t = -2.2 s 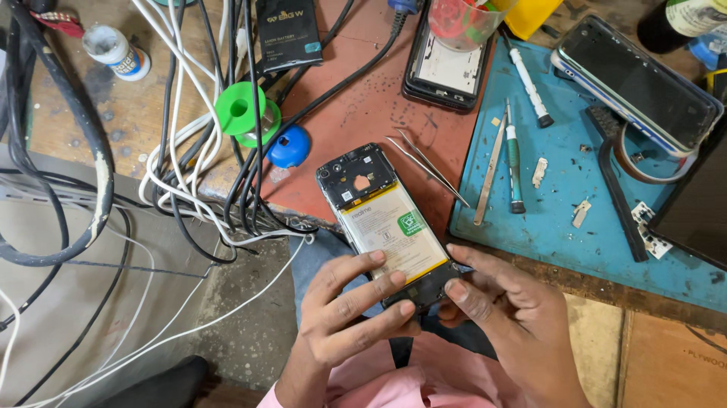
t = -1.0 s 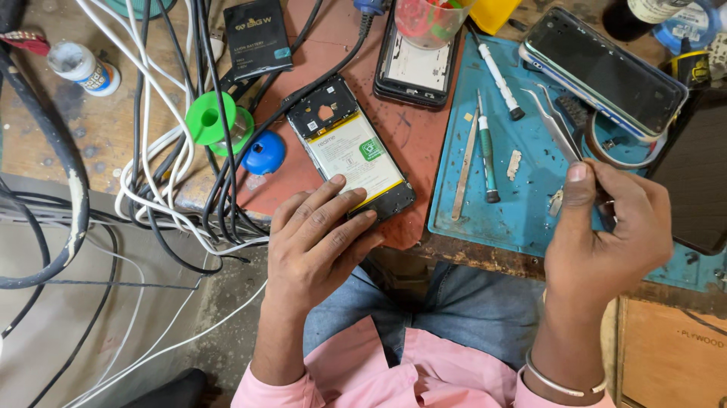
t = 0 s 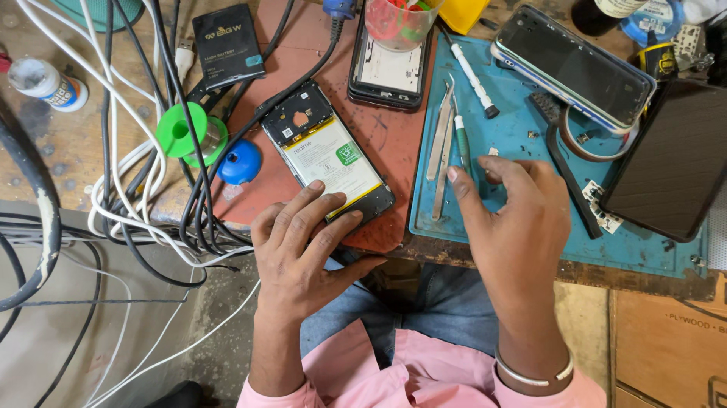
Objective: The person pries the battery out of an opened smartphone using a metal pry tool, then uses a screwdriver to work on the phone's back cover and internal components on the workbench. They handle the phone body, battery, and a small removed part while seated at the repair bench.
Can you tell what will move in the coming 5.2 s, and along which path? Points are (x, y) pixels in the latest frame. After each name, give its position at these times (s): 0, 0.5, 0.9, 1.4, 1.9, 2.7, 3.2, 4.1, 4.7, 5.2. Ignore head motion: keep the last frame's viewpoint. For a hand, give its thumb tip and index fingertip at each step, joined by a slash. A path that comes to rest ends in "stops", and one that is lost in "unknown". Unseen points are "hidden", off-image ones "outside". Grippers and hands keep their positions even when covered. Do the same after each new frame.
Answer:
opened smartphone with exposed battery: (328, 156) (328, 159) (330, 161) (328, 161) (328, 164) (328, 158) (327, 161) (334, 181) (329, 158) (325, 160)
green-handled precision screwdriver: (462, 141) (566, 135) (651, 141) (544, 189) outside (646, 50) hidden hidden (583, 72) (586, 47)
dark phone back cover: (576, 66) (576, 66) (576, 66) (576, 66) (576, 66) (576, 66) (576, 66) (576, 66) (542, 47) (550, 54)
left hand: (377, 254)/(354, 214) (378, 255)/(354, 216) (379, 257)/(353, 213) (379, 259)/(352, 213) (378, 258)/(351, 214) (376, 252)/(351, 213) (383, 263)/(352, 214) (348, 311)/(344, 214) (366, 286)/(348, 210) (366, 239)/(348, 220)
right hand: (453, 172)/(481, 161) (570, 155)/(593, 151) (646, 209)/(637, 189) (520, 216)/(529, 198) (651, 197)/outside (557, 102)/(586, 85) unknown

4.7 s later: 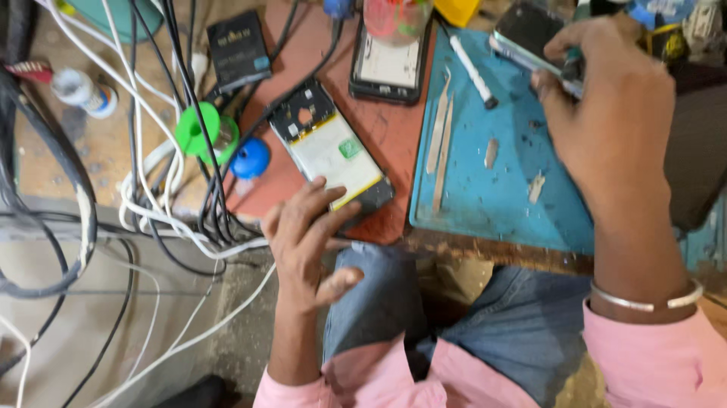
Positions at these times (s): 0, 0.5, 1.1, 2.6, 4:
green-handled precision screwdriver: (573, 59) (582, 40) (576, 53) (501, 126) (572, 173)
dark phone back cover: (543, 36) (552, 43) (565, 41) (495, 114) (457, 160)
left hand: (364, 272)/(351, 202) (369, 229)/(351, 211) (358, 221)/(333, 205) (369, 224)/(345, 204) (369, 215)/(347, 205)
right hand: (551, 80)/(568, 61) (549, 78)/(568, 59) (554, 79)/(563, 63) (495, 163)/(496, 153) (550, 178)/(582, 174)

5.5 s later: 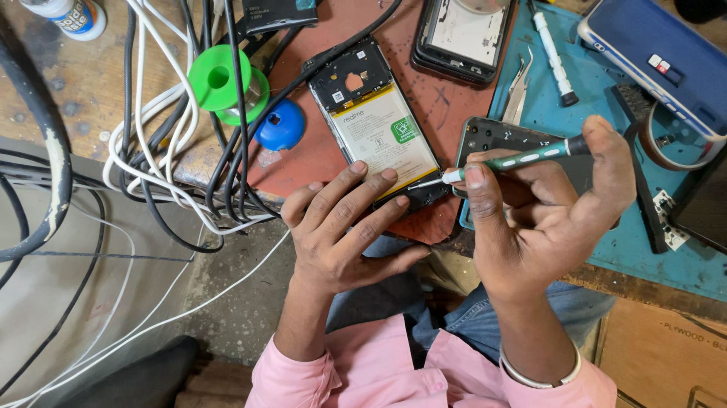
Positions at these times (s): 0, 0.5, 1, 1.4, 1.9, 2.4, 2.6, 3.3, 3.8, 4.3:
green-handled precision screwdriver: (511, 161) (477, 178) (529, 161) (502, 166) (472, 180) (461, 167) (452, 166) (451, 157) (436, 158) (483, 173)
left hand: (430, 241)/(401, 197) (430, 240)/(401, 195) (441, 249)/(404, 191) (428, 251)/(400, 194) (428, 248)/(400, 194) (426, 248)/(401, 193) (426, 244)/(402, 193) (423, 244)/(399, 194) (419, 239)/(396, 192) (416, 236)/(395, 192)
right hand: (479, 170)/(587, 142) (450, 188)/(539, 146) (499, 173)/(633, 136) (475, 183)/(588, 160) (444, 192)/(535, 137) (424, 189)/(473, 116) (425, 189)/(470, 120) (421, 184)/(470, 107) (406, 179)/(442, 101) (460, 178)/(582, 127)

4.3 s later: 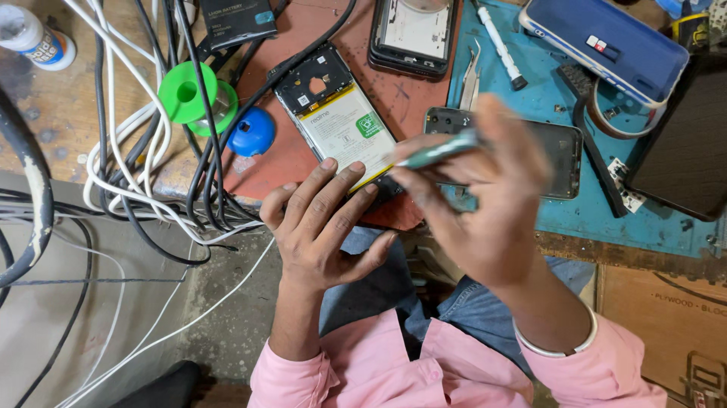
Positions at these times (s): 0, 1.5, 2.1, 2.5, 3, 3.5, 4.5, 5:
green-handled precision screwdriver: (436, 152) (490, 159) (484, 160) (488, 165) (487, 166) (485, 167) (431, 153) (427, 149)
right hand: (421, 162)/(506, 97) (457, 177)/(563, 141) (449, 173)/(552, 141) (452, 177)/(557, 145) (455, 179)/(556, 150) (449, 179)/(551, 146) (403, 178)/(453, 91) (410, 172)/(439, 104)

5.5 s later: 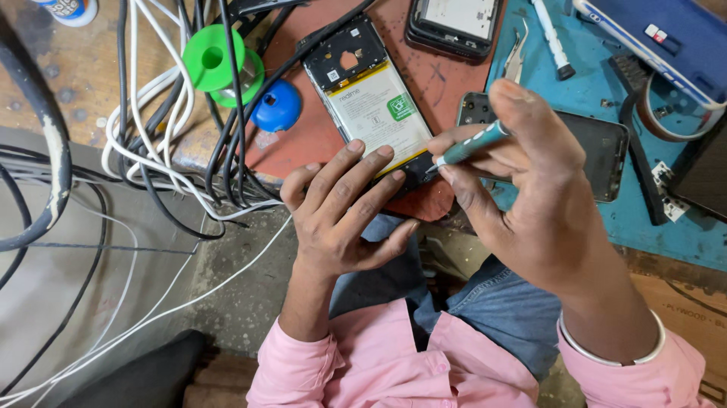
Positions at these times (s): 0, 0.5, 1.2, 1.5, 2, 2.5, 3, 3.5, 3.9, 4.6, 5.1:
green-handled precision screwdriver: (469, 145) (614, 104) (619, 101) (567, 126) (541, 126) (541, 129) (535, 134) (498, 126) (495, 112) (491, 104) (490, 111)
right hand: (461, 168)/(536, 98) (565, 130)/(714, 114) (570, 126)/outside (520, 138)/(682, 109) (493, 142)/(625, 107) (495, 146)/(620, 118) (490, 146)/(620, 111) (460, 145)/(541, 67) (464, 138)/(547, 60) (449, 143)/(512, 54) (454, 139)/(514, 55)

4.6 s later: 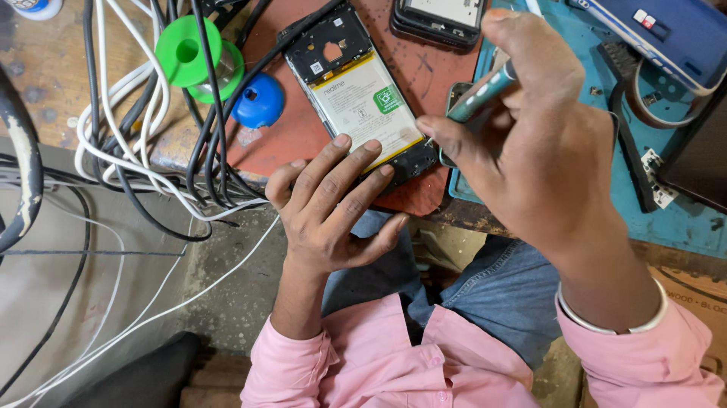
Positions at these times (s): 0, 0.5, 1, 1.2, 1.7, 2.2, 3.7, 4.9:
green-handled precision screwdriver: (479, 95) (479, 102) (489, 102) (569, 99) (611, 99) (602, 97) (542, 162) (488, 131)
right hand: (438, 136)/(500, 42) (443, 132)/(502, 43) (448, 126)/(549, 43) (522, 116)/(682, 40) (558, 108)/(689, 92) (552, 101)/(683, 83) (499, 164)/(634, 144) (441, 151)/(513, 77)

